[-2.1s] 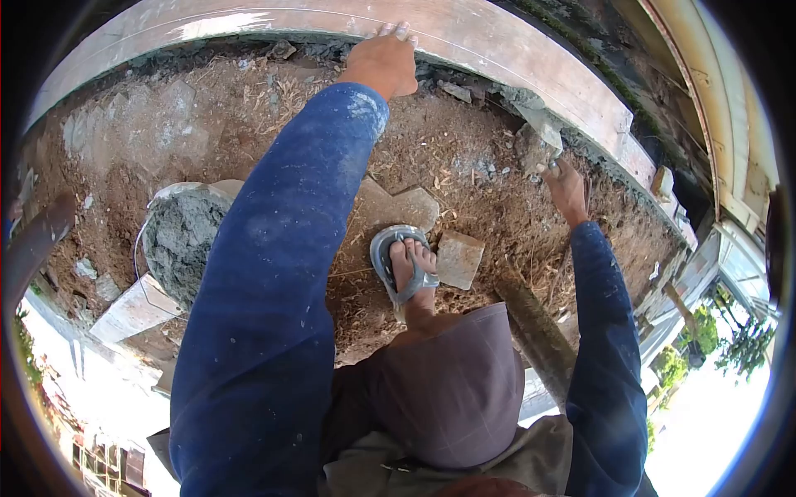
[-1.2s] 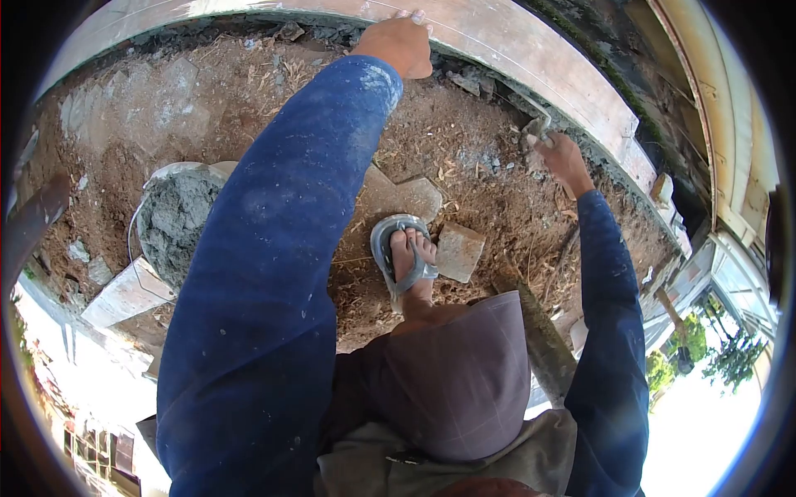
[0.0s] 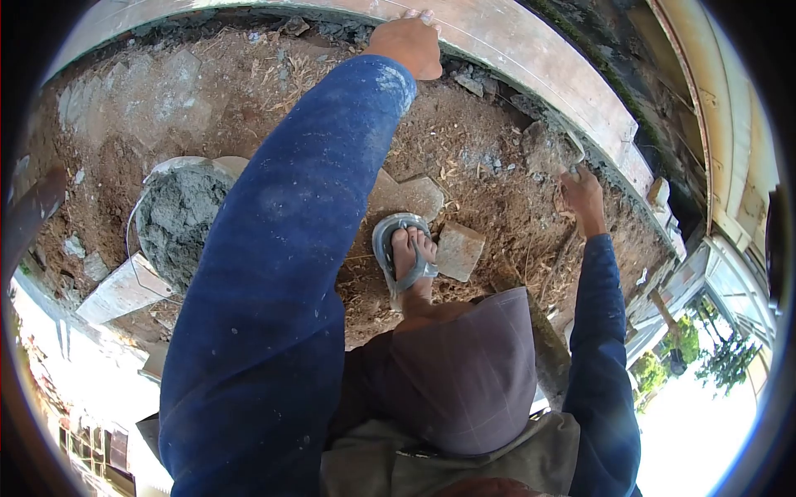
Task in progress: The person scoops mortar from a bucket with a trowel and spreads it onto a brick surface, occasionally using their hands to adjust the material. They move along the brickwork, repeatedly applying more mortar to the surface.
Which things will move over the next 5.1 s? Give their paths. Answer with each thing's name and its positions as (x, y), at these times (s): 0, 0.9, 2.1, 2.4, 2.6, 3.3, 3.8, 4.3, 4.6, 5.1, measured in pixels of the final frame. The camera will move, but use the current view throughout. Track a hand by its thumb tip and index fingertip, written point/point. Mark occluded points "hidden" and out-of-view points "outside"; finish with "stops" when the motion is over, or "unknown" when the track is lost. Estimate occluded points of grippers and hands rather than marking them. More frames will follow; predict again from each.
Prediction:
metal masonry trowel: (570, 139) (560, 143) (561, 142) (561, 160) (552, 148) (285, 172) (283, 262) (383, 240) (500, 98) (415, 155)
white bucket of mortar: (183, 224) (183, 224) (183, 224) (183, 224) (183, 224) (231, 210) (239, 226) (224, 207) (221, 208) (230, 213)
left hand: (424, 54)/(434, 25) (426, 55)/(434, 25) (138, 259)/(147, 207) (128, 295)/(117, 263) (128, 295)/(113, 268) (127, 257)/(147, 246) (134, 281)/(151, 271) (131, 253)/(145, 240) (132, 252)/(147, 242) (130, 266)/(148, 257)
right hand: (560, 169)/(567, 179) (551, 168)/(553, 182) (558, 166)/(570, 163) (557, 184)/(567, 183) (547, 170)/(559, 167) (389, 250)/(400, 218) (336, 295)/(322, 258) (460, 265)/(457, 257) (530, 128)/(533, 120) (492, 211)/(489, 170)

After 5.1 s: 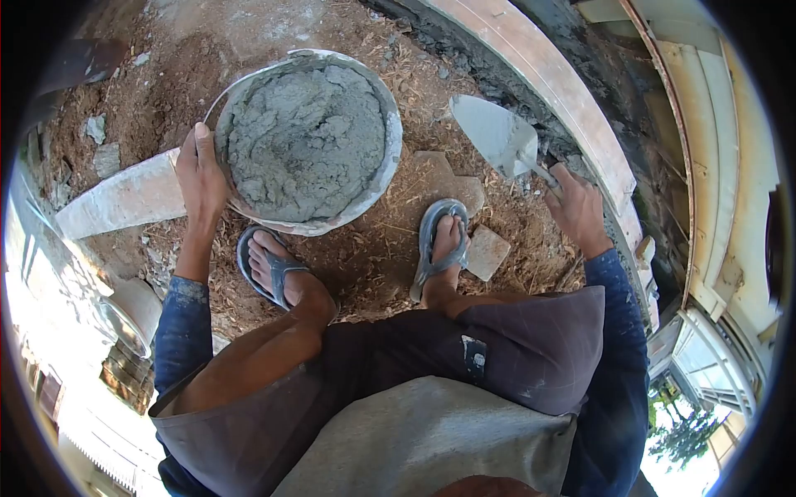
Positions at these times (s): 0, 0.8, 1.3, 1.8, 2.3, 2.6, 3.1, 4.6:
metal masonry trowel: (504, 140) (394, 176) (372, 125) (421, 24) (434, 43) (370, 93) (365, 48) (371, 155)
white bucket of mortar: (307, 143) (316, 150) (275, 164) (280, 163) (277, 163) (273, 163) (271, 162) (284, 144)
left hand: (203, 126)/(215, 137) (215, 137)/(226, 148) (200, 228)/(223, 218) (204, 229)/(222, 219) (200, 227)/(219, 216) (193, 223)/(218, 230) (185, 213)/(220, 204) (191, 129)/(211, 143)
right hand: (550, 193)/(553, 163) (460, 210)/(450, 182) (463, 132)/(452, 115) (453, 49)/(462, 53) (468, 77)/(477, 65) (438, 100)/(440, 97) (447, 77)/(451, 57) (438, 168)/(447, 149)

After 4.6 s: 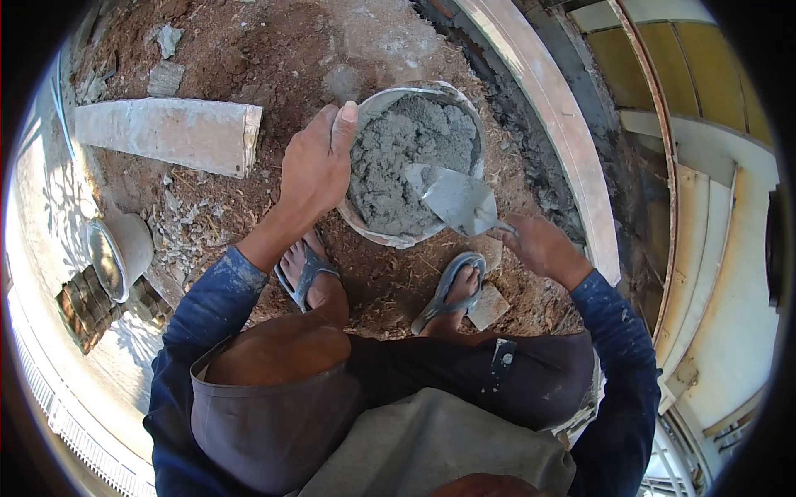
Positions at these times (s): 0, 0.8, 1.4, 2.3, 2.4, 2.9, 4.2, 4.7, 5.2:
metal masonry trowel: (460, 201) (450, 190) (458, 82) (485, 71) (488, 75) (461, 107) (430, 163) (419, 190) (431, 198)
white bucket of mortar: (408, 164) (384, 160) (318, 160) (316, 160) (315, 160) (317, 160) (389, 165) (393, 161) (340, 151)
left hand: (351, 108)/(341, 127) (295, 137)/(302, 149) (214, 169)/(239, 180) (212, 169)/(242, 173) (212, 170)/(243, 173) (212, 169)/(243, 172) (341, 127)/(324, 147) (331, 98)/(315, 131) (252, 97)/(260, 119)
right hand: (512, 232)/(518, 219) (494, 237)/(490, 210) (503, 122)/(501, 118) (500, 109)/(507, 106) (502, 114)/(509, 109) (509, 141)/(511, 130) (487, 198)/(479, 182) (470, 228)/(460, 208) (492, 232)/(486, 208)

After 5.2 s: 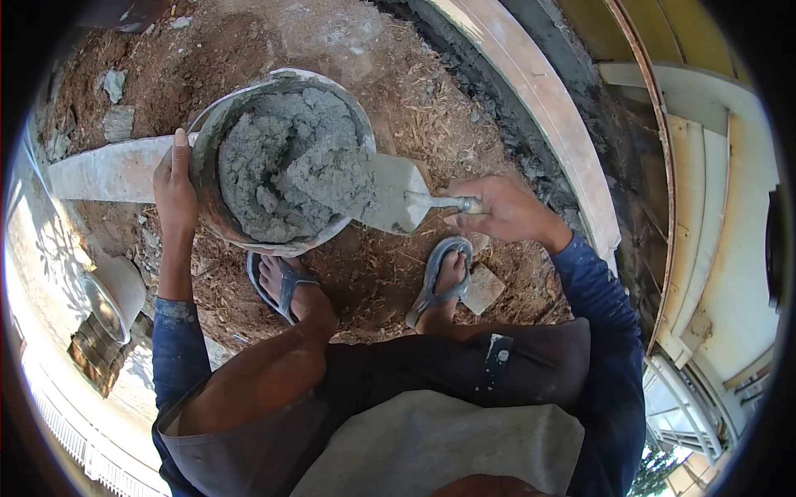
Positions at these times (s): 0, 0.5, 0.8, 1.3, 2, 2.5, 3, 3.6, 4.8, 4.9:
metal masonry trowel: (386, 194) (478, 96) (446, 85) (394, 129) (440, 180) (437, 128) (392, 187) (402, 226) (397, 84) (387, 87)
white bucket of mortar: (282, 163) (265, 158) (268, 159) (295, 162) (266, 160) (272, 161) (310, 170) (265, 155) (296, 162) (298, 162)
left hand: (179, 134)/(198, 149) (166, 143)/(183, 165) (167, 146)/(189, 164) (208, 147)/(227, 176) (165, 156)/(190, 169) (170, 162)/(190, 172) (226, 142)/(242, 169) (167, 141)/(185, 165) (214, 137)/(220, 171) (220, 134)/(225, 168)
right hand: (460, 221)/(451, 194) (502, 141)/(503, 143) (505, 153)/(507, 133) (469, 150)/(459, 131) (503, 199)/(501, 198) (511, 185)/(511, 162) (463, 199)/(454, 181) (478, 256)/(467, 236) (469, 130)/(467, 113) (452, 135)/(450, 118)

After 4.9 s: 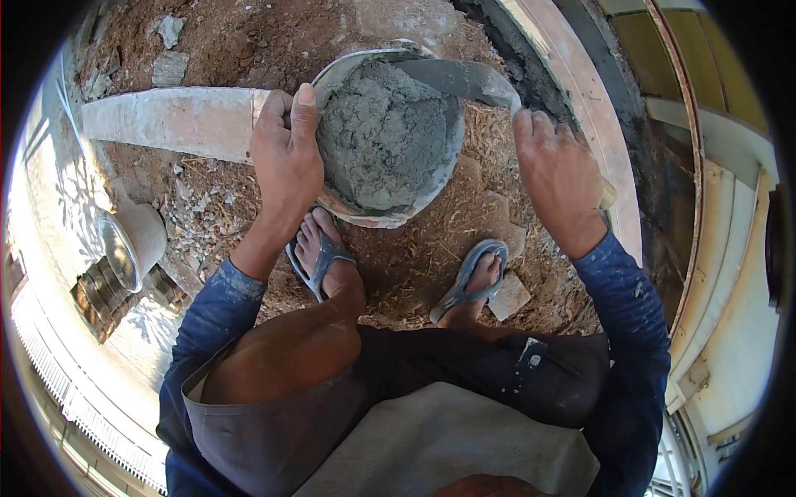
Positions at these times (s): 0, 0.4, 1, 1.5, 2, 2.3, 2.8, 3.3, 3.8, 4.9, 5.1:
metal masonry trowel: (475, 83) (473, 109) (447, 174) (463, 210) (573, 195) (527, 180) (589, 212) (590, 210) (594, 222) (482, 131) (444, 155)
white bucket of mortar: (383, 134) (385, 134) (402, 140) (341, 121) (326, 119) (339, 121) (333, 119) (334, 120) (332, 120) (396, 134) (406, 133)
left hand: (309, 87)/(300, 125) (316, 77)/(308, 112) (338, 82)/(325, 116) (245, 74)/(253, 99) (234, 79)/(245, 101) (242, 80)/(258, 100) (234, 83)/(250, 102) (234, 82)/(251, 107) (233, 83)/(250, 104) (321, 73)/(310, 109) (335, 70)/(321, 108)
right hand: (529, 142)/(529, 125) (544, 175)/(545, 153) (494, 210)/(492, 188) (522, 254)/(518, 230) (586, 240)/(587, 230) (560, 247)/(563, 227) (585, 241)/(595, 228) (588, 231)/(598, 226) (586, 243)/(598, 238) (531, 190)/(533, 167) (490, 199)/(490, 179)

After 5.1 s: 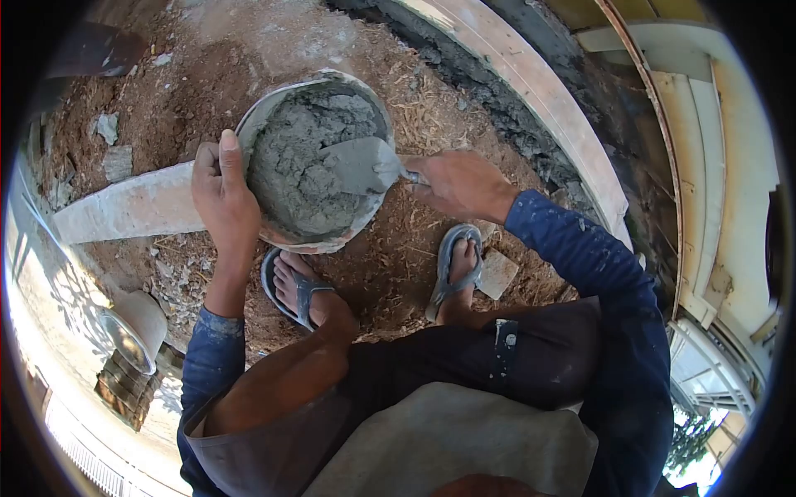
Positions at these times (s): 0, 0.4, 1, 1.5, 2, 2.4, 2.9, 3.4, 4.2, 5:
metal masonry trowel: (367, 165) (422, 193) (563, 216) (525, 195) (387, 101) (369, 172) (469, 235) (539, 192) (581, 199) (585, 211)
white bucket of mortar: (312, 162) (270, 162) (252, 163) (259, 163) (323, 157) (333, 152) (252, 164) (250, 163) (252, 164) (259, 162)
left hand: (228, 134)/(235, 167) (171, 155)/(189, 169) (167, 162)/(190, 175) (167, 161)/(190, 180) (239, 137)/(242, 172) (247, 125)/(247, 162) (167, 168)/(192, 172) (167, 166)/(193, 172) (166, 166)/(191, 170) (168, 164)/(195, 177)
right hand: (424, 190)/(420, 171) (487, 236)/(479, 208) (586, 247)/(584, 243) (551, 245)/(552, 223) (459, 146)/(449, 124) (439, 206)/(427, 181) (529, 265)/(518, 243) (561, 233)/(562, 226) (577, 219)/(584, 214) (576, 242)/(584, 236)

